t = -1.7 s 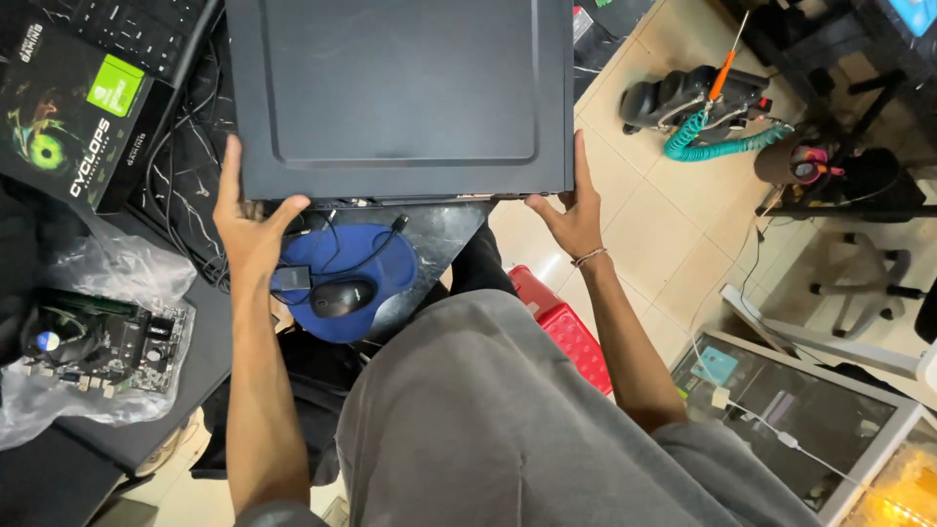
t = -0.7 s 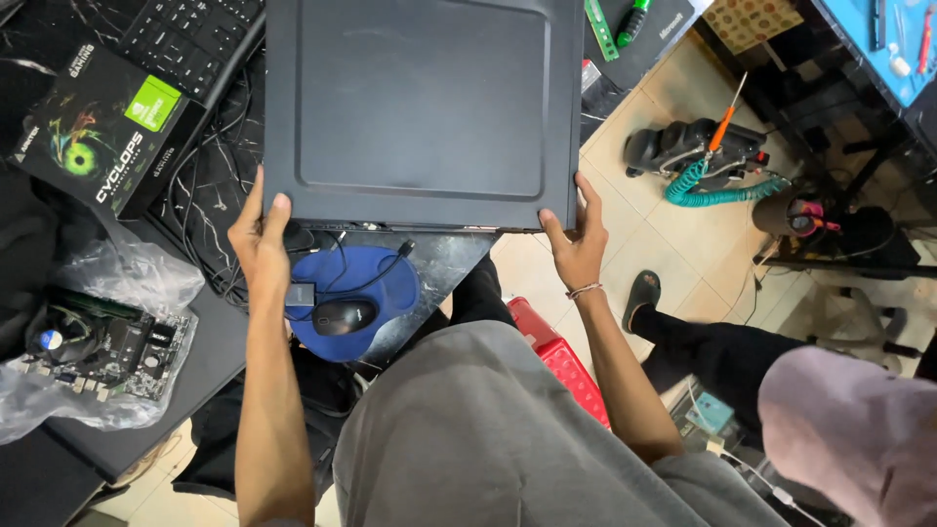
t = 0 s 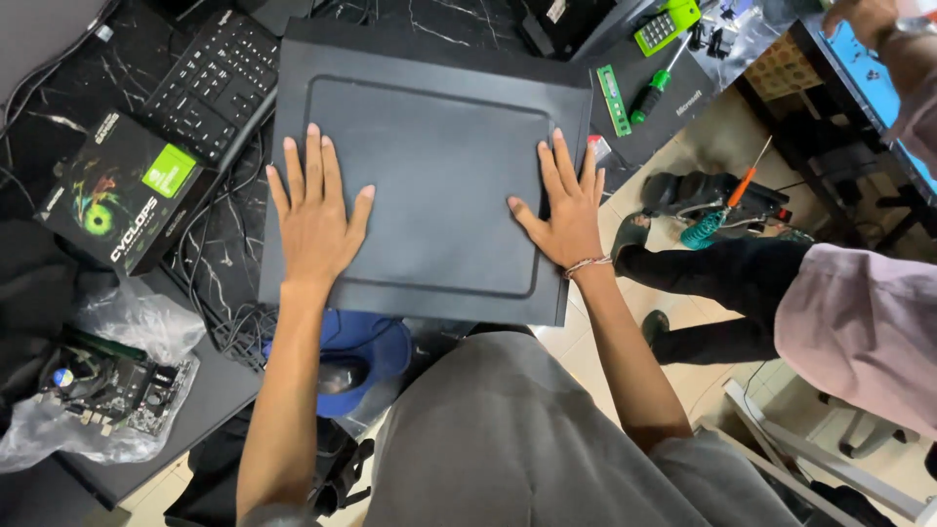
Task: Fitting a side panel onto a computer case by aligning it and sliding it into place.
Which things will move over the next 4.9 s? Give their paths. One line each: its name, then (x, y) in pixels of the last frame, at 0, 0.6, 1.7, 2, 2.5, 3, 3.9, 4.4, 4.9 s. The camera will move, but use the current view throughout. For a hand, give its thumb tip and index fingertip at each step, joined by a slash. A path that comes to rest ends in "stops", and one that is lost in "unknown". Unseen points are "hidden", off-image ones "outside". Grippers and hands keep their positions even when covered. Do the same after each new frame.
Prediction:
dark gray metal side panel: (425, 186) (432, 153) (432, 133) (432, 127) (428, 113) (416, 129) (398, 137) (411, 148) (421, 145)
dark computer case with colored wires: (427, 176) (434, 139) (433, 123) (432, 117) (429, 104) (416, 118) (398, 125) (411, 137) (422, 133)
left hand: (370, 189)/(328, 140) (437, 60)/(413, 8) (471, 66)/(426, 29) (498, 60)/(429, 33) (458, 38)/outside (402, 42)/outside (293, 23)/outside (392, 49)/outside (449, 52)/(430, 5)
right hand: (512, 203)/(539, 146) (558, 88)/(569, 39) (528, 73)/(556, 52) (528, 67)/(559, 48) (490, 52)/(508, 32) (462, 49)/(480, 31) (330, 45)/(367, 20) (404, 52)/(418, 26) (488, 63)/(497, 38)

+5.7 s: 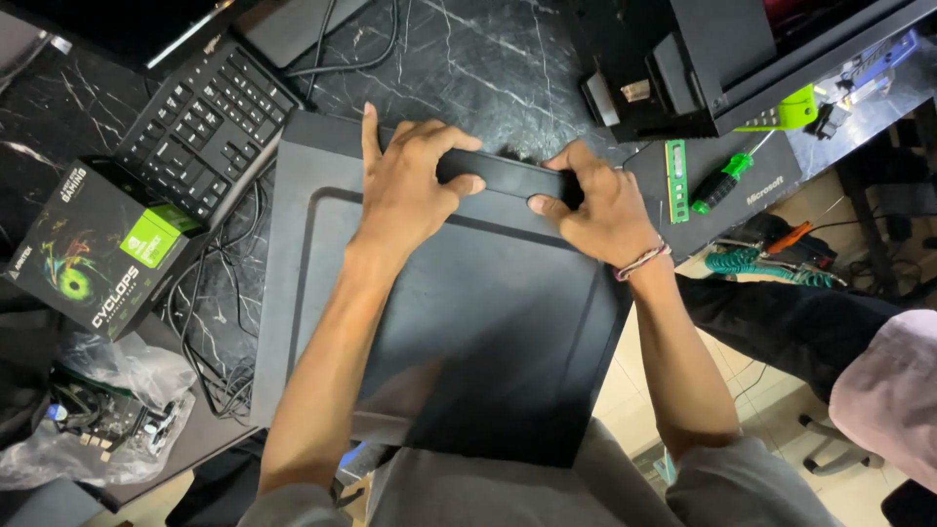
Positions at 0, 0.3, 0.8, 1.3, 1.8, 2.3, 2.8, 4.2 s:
left hand: (478, 183)/(480, 148) (469, 183)/(483, 148) (515, 190)/(509, 151) (559, 208)/(553, 170) (568, 208)/(557, 169) (569, 207)/(559, 172) (570, 211)/(561, 172) (612, 249)/(590, 180)
right hand: (537, 204)/(545, 167) (557, 211)/(541, 168) (572, 209)/(564, 165) (591, 218)/(592, 175) (588, 215)/(592, 171) (589, 218)/(595, 172) (612, 221)/(603, 173) (638, 227)/(646, 184)

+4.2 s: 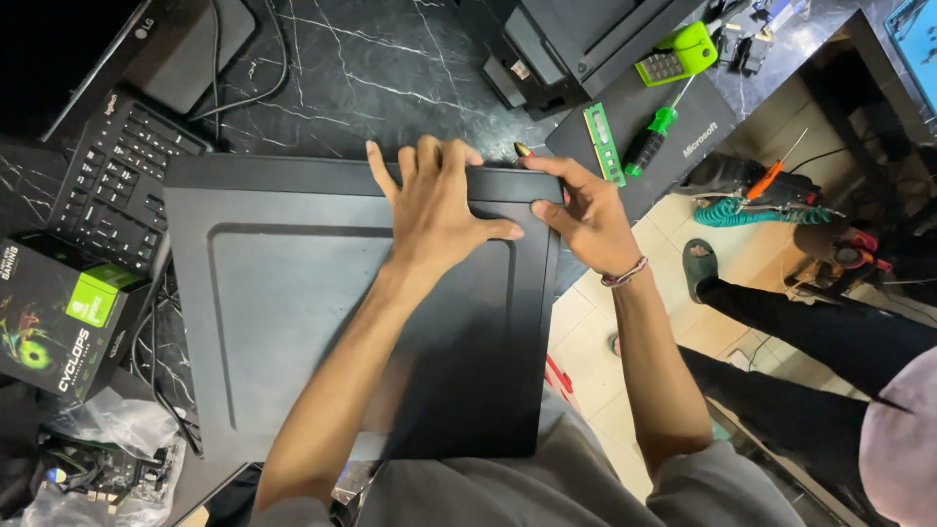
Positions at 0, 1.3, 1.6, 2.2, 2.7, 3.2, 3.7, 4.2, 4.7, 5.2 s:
dark gray metal side panel: (363, 325) (363, 336) (347, 340) (328, 327) (324, 320) (323, 334) (332, 346) (325, 347) (337, 353) (331, 344)
left hand: (512, 233)/(471, 168) (393, 265)/(372, 249) (375, 263)/(357, 261) (267, 253)/(240, 228) (270, 242)/(243, 231) (286, 264)/(255, 243) (372, 276)/(345, 250) (359, 292)/(339, 260) (208, 246)/(160, 210) (276, 270)/(257, 247)
right hand: (533, 206)/(528, 161) (360, 171)/(360, 151) (354, 186)/(352, 151) (374, 239)/(383, 226) (394, 241)/(400, 242) (372, 228)/(397, 243) (276, 150)/(346, 181) (297, 138)/(366, 166) (491, 233)/(499, 192) (416, 270)/(423, 240)

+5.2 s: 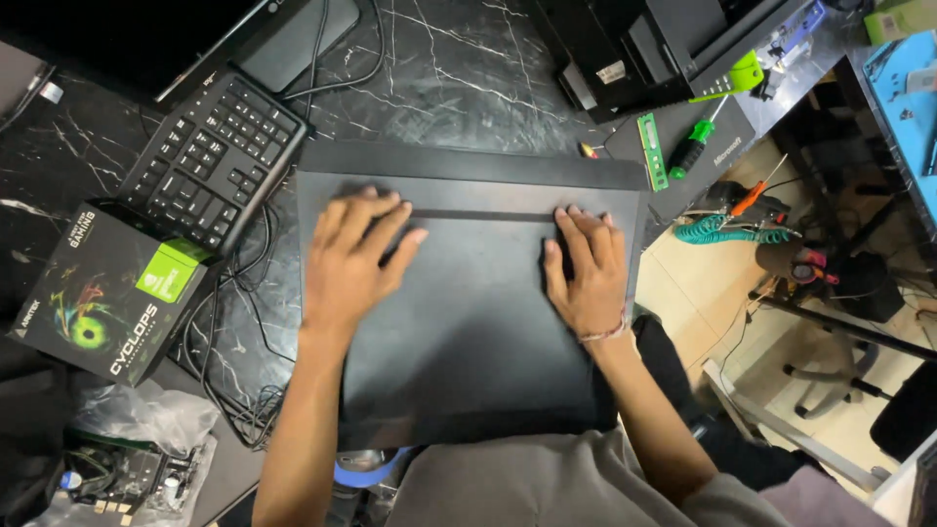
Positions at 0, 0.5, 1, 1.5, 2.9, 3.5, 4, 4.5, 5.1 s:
dark gray metal side panel: (468, 307) (463, 313) (467, 324) (473, 322) (565, 478) (738, 465) (722, 441) (759, 466) (761, 522)
dark computer case with colored wires: (470, 293) (462, 312) stops
left hand: (424, 234)/(411, 211) (425, 240)/(407, 224) (419, 243)/(409, 232) (499, 201)/(470, 210) (392, 509)/(401, 498) (802, 500)/(751, 488) (762, 464)/(716, 487) (815, 502)/(798, 489) outside/(801, 526)
right hand: (546, 240)/(555, 213) (556, 225)/(568, 235) (565, 242)/(574, 239) (622, 247)/(646, 228) (800, 424)/(797, 359) (888, 324)/(789, 310) (870, 301)/(785, 305) (885, 312)/(780, 297) (745, 346)/(684, 340)

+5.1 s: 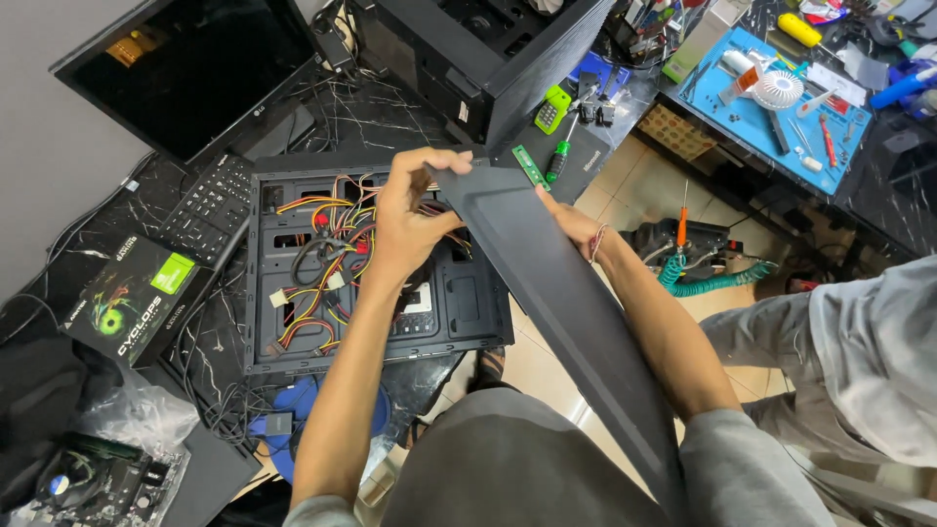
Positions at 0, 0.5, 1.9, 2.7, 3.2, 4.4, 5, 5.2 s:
dark gray metal side panel: (571, 307) (573, 308) (565, 276) (557, 252) (520, 275) (466, 316) (454, 323) (459, 317)
left hand: (487, 209)/(448, 163) (497, 200)/(460, 172) (523, 174)/(524, 227) (496, 140)/(501, 176) (398, 192)/(412, 222) (327, 216)/(345, 242) (329, 248)/(356, 273) (345, 283)/(373, 314)
right hand: (522, 185)/(519, 226) (525, 193)/(522, 234) (651, 174)/(621, 206) (623, 144)/(608, 183) (569, 150)/(567, 164) (529, 190)/(524, 212) (517, 195)/(515, 218) (516, 195)/(513, 218)

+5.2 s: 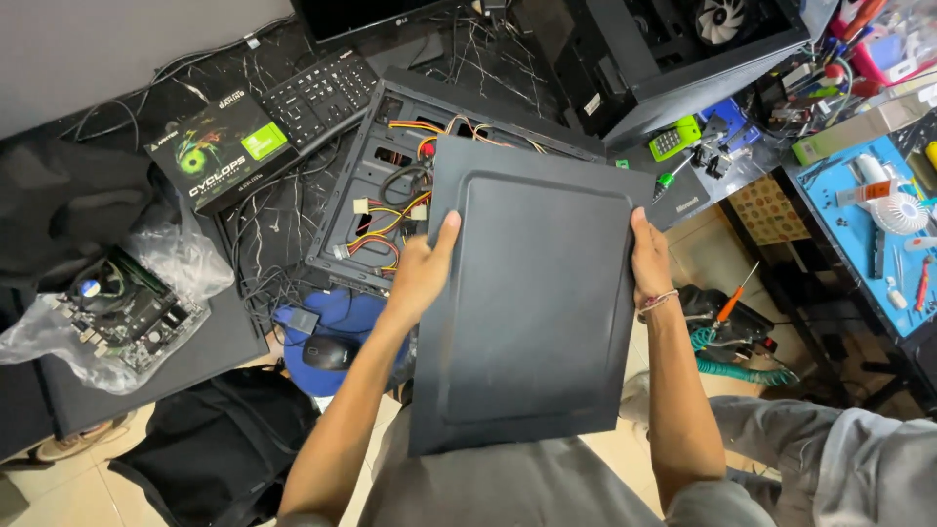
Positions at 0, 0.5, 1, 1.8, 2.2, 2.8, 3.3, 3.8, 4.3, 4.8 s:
dark gray metal side panel: (533, 297) (534, 292) (531, 294) (531, 290) (539, 277) (531, 291) (528, 289) (531, 285) (531, 281) (523, 259)
left hand: (455, 219)/(461, 260) (478, 182)/(463, 211) (449, 139)/(449, 184) (456, 146)/(454, 158) (467, 129)/(455, 154) (464, 185)/(458, 216) (443, 224)/(449, 262) (451, 239)/(457, 266) (457, 265)/(447, 285) (468, 275)/(446, 255)
right hand: (633, 207)/(616, 227) (641, 201)/(624, 220) (641, 196)/(622, 213) (646, 192)/(629, 211) (650, 176)/(640, 198) (642, 191)/(631, 216) (630, 198)/(618, 220) (632, 200)/(619, 223) (637, 197)/(625, 225) (597, 247)/(622, 207)

